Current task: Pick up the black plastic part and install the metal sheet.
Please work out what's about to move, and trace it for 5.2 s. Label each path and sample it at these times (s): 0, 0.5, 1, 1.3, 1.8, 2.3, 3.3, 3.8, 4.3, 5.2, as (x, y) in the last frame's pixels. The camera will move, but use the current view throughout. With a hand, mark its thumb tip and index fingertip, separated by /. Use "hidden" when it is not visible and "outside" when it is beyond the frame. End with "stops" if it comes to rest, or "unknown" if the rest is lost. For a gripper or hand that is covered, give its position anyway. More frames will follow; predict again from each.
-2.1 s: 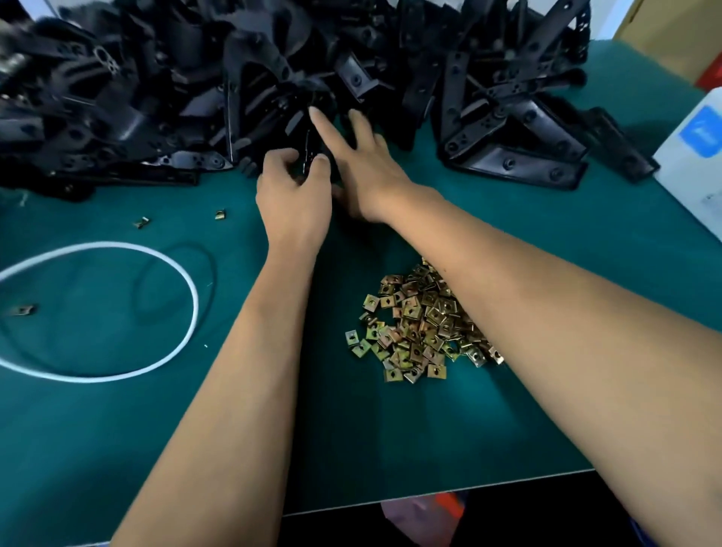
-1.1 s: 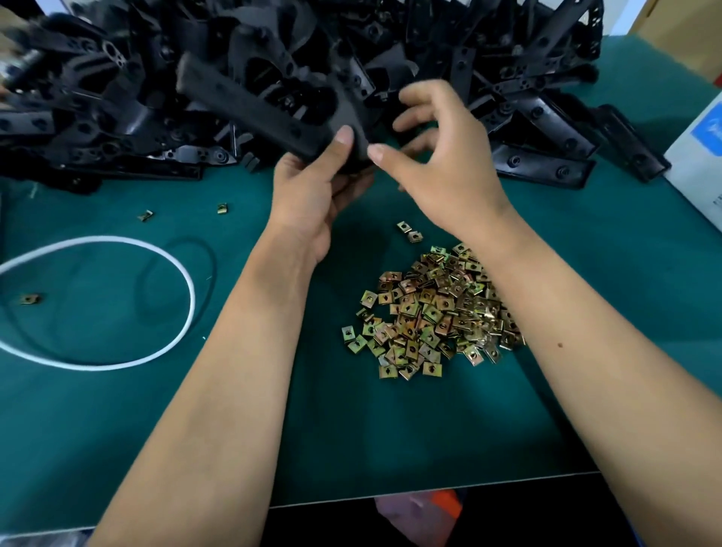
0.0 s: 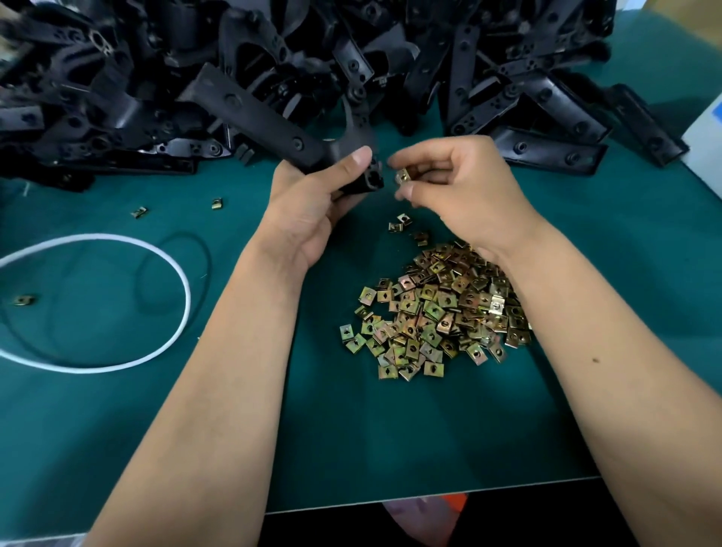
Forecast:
black plastic bracket: (319, 155) (336, 159) (333, 157) (334, 159) (340, 157) (345, 156) (284, 149) (293, 157) (293, 159) (327, 165)
brass metal clip: (403, 175) (397, 164) (398, 165) (395, 167) (397, 178) (397, 168) (335, 147) (345, 164) (344, 164) (369, 190)
brass metal clip: hidden hidden hidden hidden hidden hidden hidden (390, 280) (381, 252) (402, 161)
left hand: (367, 158)/(357, 149) (376, 169)/(372, 159) (371, 166)/(371, 157) (371, 165)/(374, 157) (379, 170)/(376, 160) (384, 163)/(383, 157) (327, 134)/(329, 142) (338, 151)/(315, 147) (337, 150)/(316, 147) (369, 159)/(357, 157)
right hand: (401, 195)/(389, 162) (408, 172)/(397, 152) (407, 172)/(399, 157) (402, 178)/(395, 162) (398, 185)/(416, 155) (402, 173)/(418, 147) (380, 291)/(379, 285) (388, 285)/(385, 275) (383, 256)/(378, 255) (406, 160)/(401, 148)

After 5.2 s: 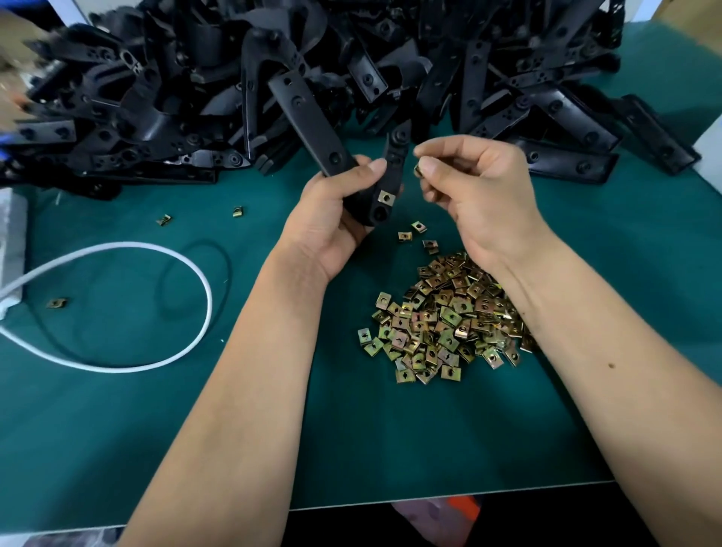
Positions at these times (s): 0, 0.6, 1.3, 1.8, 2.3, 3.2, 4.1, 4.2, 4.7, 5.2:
black plastic bracket: (346, 175) (361, 174) (364, 176) (374, 179) (373, 178) (361, 176) (368, 178) (367, 179) (269, 136) (168, 148)
brass metal clip: (386, 199) (400, 201) (406, 196) (422, 197) (420, 199) (405, 199) (412, 204) (412, 204) (318, 145) (209, 138)
brass metal clip: (419, 170) (431, 161) (422, 159) (431, 156) (429, 161) (421, 159) (424, 166) (423, 165) (356, 197) hidden
left hand: (386, 169)/(374, 167) (399, 171)/(390, 168) (402, 170)/(395, 166) (418, 177)/(403, 168) (419, 178)/(401, 173) (403, 176)/(390, 168) (412, 181)/(394, 176) (412, 180)/(393, 175) (301, 121)/(301, 121) (188, 118)/(201, 108)
right hand: (422, 169)/(417, 158) (433, 166)/(430, 145) (425, 164)/(426, 155) (432, 162)/(441, 146) (431, 169)/(439, 157) (427, 167)/(428, 156) (424, 172)/(440, 163) (423, 171)/(439, 165) (361, 198)/(359, 189) (293, 191)/(283, 183)

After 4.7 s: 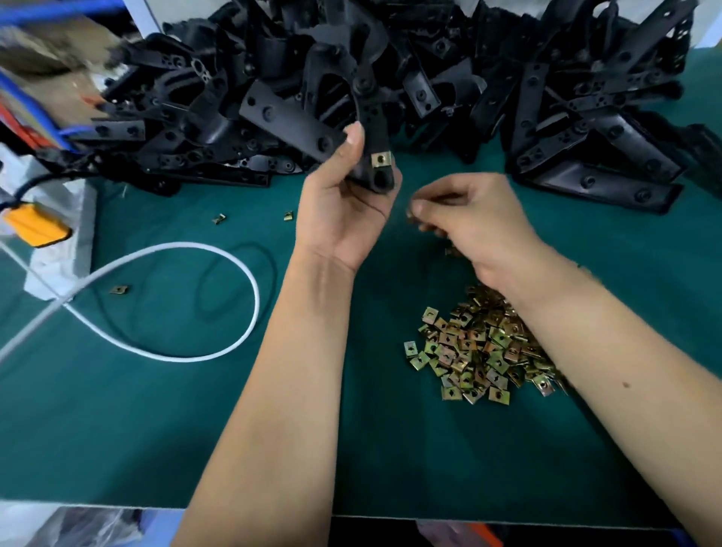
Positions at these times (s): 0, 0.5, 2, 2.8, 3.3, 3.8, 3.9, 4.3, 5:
black plastic bracket: (336, 148) (243, 154) (413, 189) (410, 186) (411, 186) (418, 190) (418, 190) (418, 187) (386, 177)
brass metal clip: (381, 159) (281, 146) (454, 212) (446, 213) (448, 212) (454, 221) (457, 221) (457, 215) (442, 189)
brass metal clip: (411, 211) hidden (312, 241) stops
brass metal clip: hidden hidden (482, 185) (474, 183) (475, 181) (469, 185) (470, 183) (469, 179) (439, 150)
left hand: (367, 135)/(368, 136) (265, 127)/(277, 119) (454, 186)/(450, 184) (450, 185)/(446, 182) (450, 186)/(451, 185) (459, 194)/(452, 194) (459, 194)/(454, 194) (458, 188)/(450, 186) (435, 171)/(413, 170)
right hand: (413, 212)/(412, 203) (345, 200)/(337, 192) (482, 194)/(482, 182) (477, 181)/(471, 192) (476, 179)/(470, 191) (471, 181)/(475, 206) (471, 178)/(480, 207) (485, 166)/(471, 198) (463, 179)/(451, 205)

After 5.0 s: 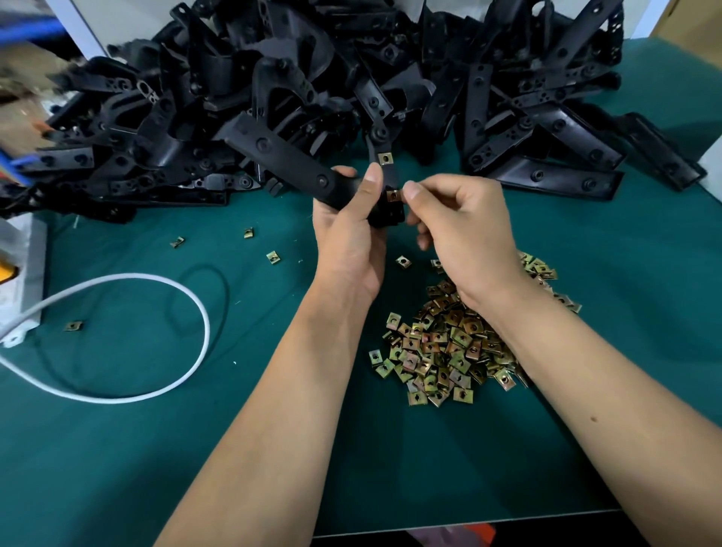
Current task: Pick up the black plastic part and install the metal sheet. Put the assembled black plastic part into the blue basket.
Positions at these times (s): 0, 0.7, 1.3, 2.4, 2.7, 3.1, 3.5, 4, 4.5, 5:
black plastic bracket: (338, 188) outside outside hidden hidden hidden hidden hidden hidden hidden
black plastic bracket: (266, 74) (266, 74) (266, 74) (266, 74) (266, 74) (341, 116) (453, 161) (444, 171) (338, 158) (355, 189)
brass metal clip: (403, 262) (403, 262) (403, 262) (403, 262) (403, 262) (403, 262) (403, 262) (403, 262) (403, 262) (423, 195)
left hand: (385, 178)/(364, 179) outside outside (325, 189)/(332, 187) (289, 192)/(286, 188) (317, 185)/(315, 190) (375, 165)/(377, 167) (413, 182)/(410, 192) (343, 163)/(343, 162) (383, 190)/(381, 180)
right hand: (411, 185)/(403, 211) outside outside (368, 233)/(350, 178) (312, 182)/(296, 152) (379, 181)/(383, 178) (480, 147)/(487, 152) (482, 160)/(481, 152) (398, 262)/(405, 240) (430, 196)/(420, 196)

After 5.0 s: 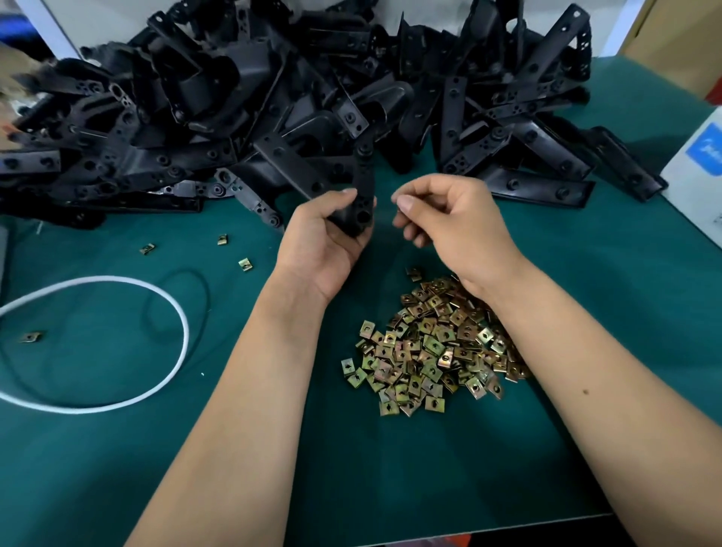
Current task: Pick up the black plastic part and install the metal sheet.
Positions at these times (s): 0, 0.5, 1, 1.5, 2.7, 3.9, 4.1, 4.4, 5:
black plastic bracket: (329, 196) (338, 193) (338, 194) (341, 196) (312, 192) (354, 200) (360, 202) (368, 203) (350, 200)
brass metal clip: (397, 203) (382, 208) (383, 207) (386, 210) (359, 206) (392, 225) (397, 227) (407, 228) (390, 215)
brass metal clip: (415, 275) (415, 275) (415, 275) (415, 275) (412, 237) (408, 191) (410, 191) (410, 189) (397, 188)
left hand: (358, 197)/(356, 187) (372, 194)/(367, 188) (370, 196)/(371, 193) (376, 199)/(372, 189) (354, 200)/(345, 189) (390, 211)/(387, 193) (397, 213)/(391, 194) (407, 214)/(397, 196) (392, 214)/(377, 196)
right hand: (404, 204)/(394, 204) (389, 216)/(388, 208) (393, 211)/(387, 205) (392, 214)/(389, 209) (406, 234)/(415, 230) (412, 196)/(412, 192) (411, 198)/(420, 184) (412, 193)/(426, 180) (416, 187)/(398, 197)

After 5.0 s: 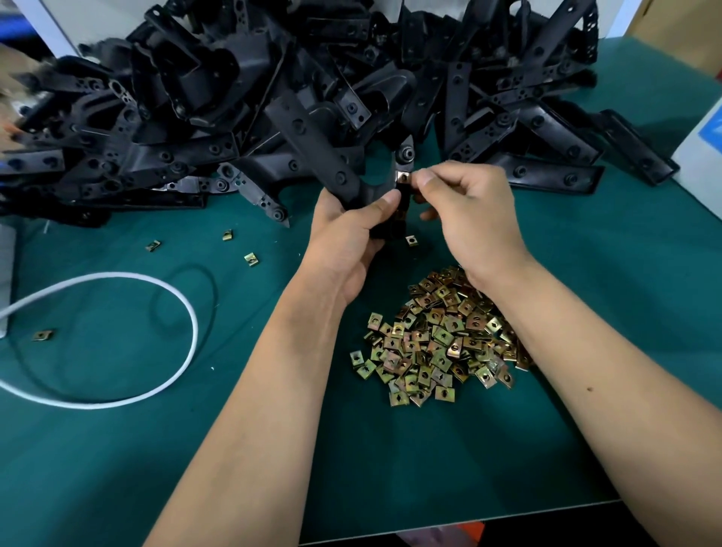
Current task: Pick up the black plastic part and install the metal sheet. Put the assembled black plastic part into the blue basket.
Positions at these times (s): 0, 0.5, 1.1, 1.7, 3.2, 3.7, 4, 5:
black plastic bracket: (355, 191) (334, 191) (428, 192) outside hidden hidden hidden hidden
brass metal clip: (396, 205) (383, 196) hidden hidden hidden hidden hidden hidden
brass metal clip: (403, 177) (374, 159) hidden hidden hidden hidden hidden hidden
black plastic bracket: (265, 168) (265, 168) (265, 168) hidden (246, 177) (308, 158) (338, 187) (340, 184)
brass metal clip: (412, 240) (412, 240) (412, 240) (412, 240) (412, 240) (412, 240) (412, 240) (402, 188)
left hand: (397, 204)/(381, 186) (380, 188)/(368, 175) (451, 203)/(429, 177) outside (218, 206)/(207, 201) (293, 141)/(345, 166) (380, 185)/(379, 183) (376, 192)/(377, 179)
right hand: (422, 176)/(404, 187) (393, 189)/(379, 194) (473, 150)/(460, 173) outside (287, 193)/(265, 174) (359, 171)/(326, 145) (409, 203)/(413, 189) (405, 189)/(403, 182)

